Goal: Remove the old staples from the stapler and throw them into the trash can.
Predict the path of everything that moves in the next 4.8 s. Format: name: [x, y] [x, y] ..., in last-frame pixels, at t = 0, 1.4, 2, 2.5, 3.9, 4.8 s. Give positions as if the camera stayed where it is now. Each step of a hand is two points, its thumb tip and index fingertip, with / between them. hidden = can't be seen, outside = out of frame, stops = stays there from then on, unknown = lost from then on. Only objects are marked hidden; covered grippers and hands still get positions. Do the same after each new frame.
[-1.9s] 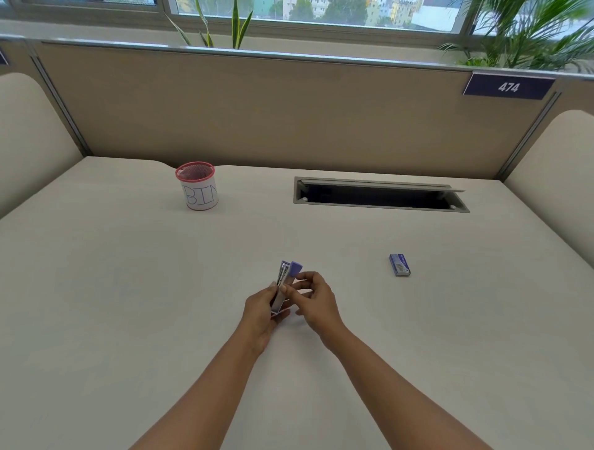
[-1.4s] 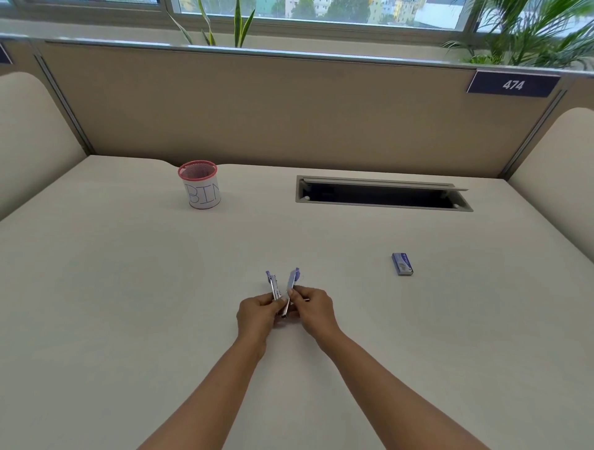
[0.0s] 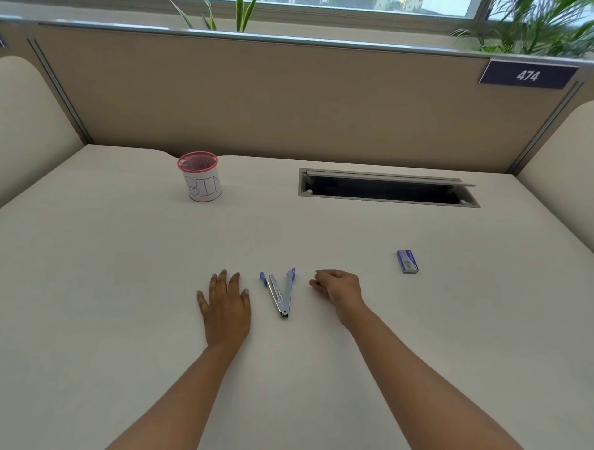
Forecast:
left hand: [242, 290]/[233, 273] [242, 288]/[234, 269] [218, 256]/[208, 245] [189, 224]/[171, 215] [187, 227]/[173, 222] [231, 279]/[217, 260]
right hand: [316, 277]/[314, 276] [307, 272]/[311, 272] [276, 242]/[275, 238] [216, 166]/[217, 167] [207, 154]/[200, 150] [297, 289]/[298, 290]

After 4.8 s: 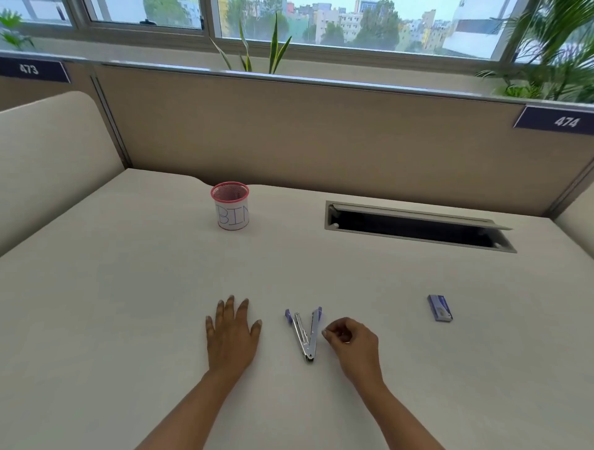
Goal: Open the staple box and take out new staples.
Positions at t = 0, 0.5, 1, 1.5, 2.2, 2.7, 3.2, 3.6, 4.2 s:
small blue and white staple box: [440, 308] [440, 308] [440, 308] [412, 306] [336, 326] [334, 326] stops
left hand: [256, 315]/[242, 293] [285, 336]/[270, 316] [316, 329]/[303, 303] [320, 333]/[313, 308] [318, 320]/[316, 312] [315, 322]/[319, 323] [313, 321]/[319, 321] stops
right hand: [324, 331]/[325, 333] [335, 357]/[327, 351] [415, 318]/[419, 300] [407, 318]/[409, 323] [339, 336]/[339, 308] [337, 336]/[342, 314] [345, 329]/[342, 315] [349, 331]/[344, 320] [355, 329]/[354, 320]

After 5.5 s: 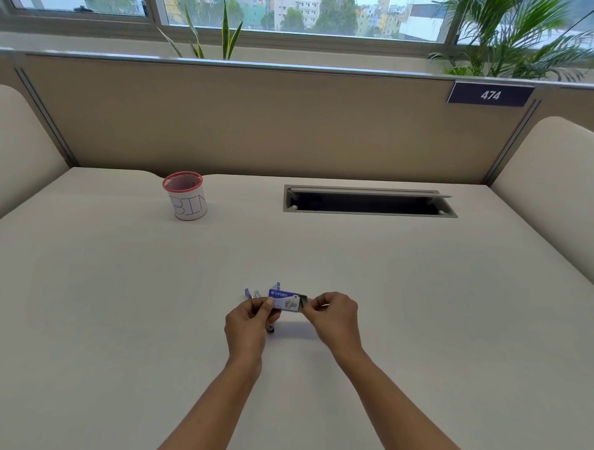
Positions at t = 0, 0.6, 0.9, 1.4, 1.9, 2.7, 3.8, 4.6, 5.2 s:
strip of new staples: hidden [307, 303] [321, 295] hidden hidden hidden hidden hidden hidden
left hand: [270, 300]/[275, 300] [264, 300]/[267, 300] [261, 300]/[264, 299] [260, 299]/[263, 298] [261, 300]/[266, 300] [264, 301]/[268, 301] [271, 305]/[264, 289] [274, 306]/[278, 308] [297, 325]/[298, 309]
right hand: [305, 302]/[306, 313] [309, 305]/[309, 310] [320, 299]/[322, 299] [302, 313]/[299, 292] [300, 303]/[300, 299] [304, 296]/[297, 297] [302, 296]/[296, 298] [301, 296]/[295, 293] [287, 304]/[296, 298]

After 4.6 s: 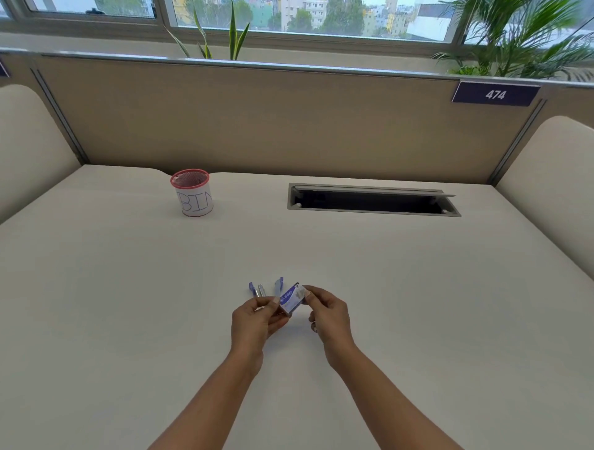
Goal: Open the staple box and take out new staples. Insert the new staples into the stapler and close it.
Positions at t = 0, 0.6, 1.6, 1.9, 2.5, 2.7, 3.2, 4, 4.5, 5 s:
blue and silver stapler: [266, 290] [266, 290] [266, 290] [266, 290] [266, 290] [273, 298] [277, 303] [262, 295] [254, 301] [261, 306]
small blue and white staple box: [292, 298] [298, 294] [374, 273] [378, 275] [379, 280] stops
strip of new staples: hidden hidden hidden [246, 297] [248, 297] [253, 298] hidden hidden [279, 311] hidden
left hand: [277, 299]/[281, 301] [299, 317]/[300, 302] [256, 294]/[250, 290] [260, 297]/[251, 293] [264, 299]/[256, 291] [269, 298]/[259, 291] [272, 306]/[262, 292] [253, 294]/[264, 292] [255, 281]/[265, 271] [264, 276]/[276, 276]
right hand: [303, 289]/[297, 286] [289, 297]/[299, 292] [367, 277]/[379, 282] [371, 277]/[387, 280] [286, 291]/[291, 297] [272, 293]/[286, 298] [284, 299]/[292, 307] [271, 307]/[281, 299] [269, 328]/[267, 315] [272, 263]/[267, 246]

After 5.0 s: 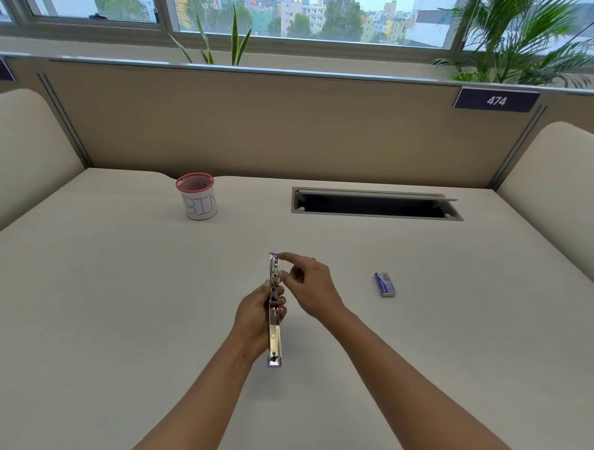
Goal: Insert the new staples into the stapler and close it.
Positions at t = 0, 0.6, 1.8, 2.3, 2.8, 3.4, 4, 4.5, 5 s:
blue and silver stapler: [275, 310] [275, 313] [275, 317] [272, 317] [272, 318] [275, 320] [279, 321] stops
left hand: [271, 280]/[283, 280] [275, 279]/[287, 280] [276, 285]/[288, 288] [271, 287]/[283, 290] [272, 286]/[288, 286] [276, 286]/[293, 286] [282, 289]/[295, 291] [286, 290]/[299, 294] [285, 292]/[296, 298]
right hand: [280, 267]/[274, 250] [277, 273]/[272, 260] [278, 298]/[278, 288] [274, 311]/[272, 299] [315, 295]/[306, 287] [301, 285]/[298, 280] [291, 288]/[290, 283] [292, 287]/[288, 283] [292, 293]/[289, 287]

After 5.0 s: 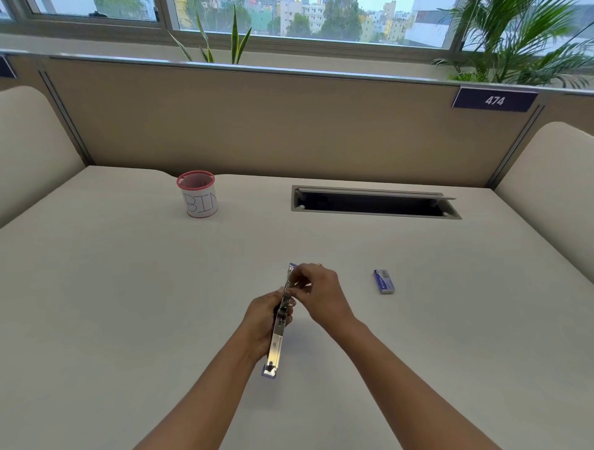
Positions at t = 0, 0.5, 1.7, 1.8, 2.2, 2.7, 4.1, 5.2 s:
blue and silver stapler: [280, 320] [279, 322] [278, 324] [278, 324] [279, 326] [280, 325] [270, 314] [286, 281]
left hand: [286, 288]/[297, 294] [284, 291]/[295, 295] [284, 291]/[300, 296] [284, 291]/[301, 294] [285, 293]/[300, 298] [286, 291]/[302, 295] [266, 285]/[280, 285] [279, 283]/[293, 281]
right hand: [292, 289]/[290, 283] [299, 290]/[285, 291] [301, 288]/[291, 286] [303, 290]/[292, 287] [306, 305]/[293, 297] [305, 291]/[291, 286] [289, 307]/[291, 295] [287, 282]/[287, 289]

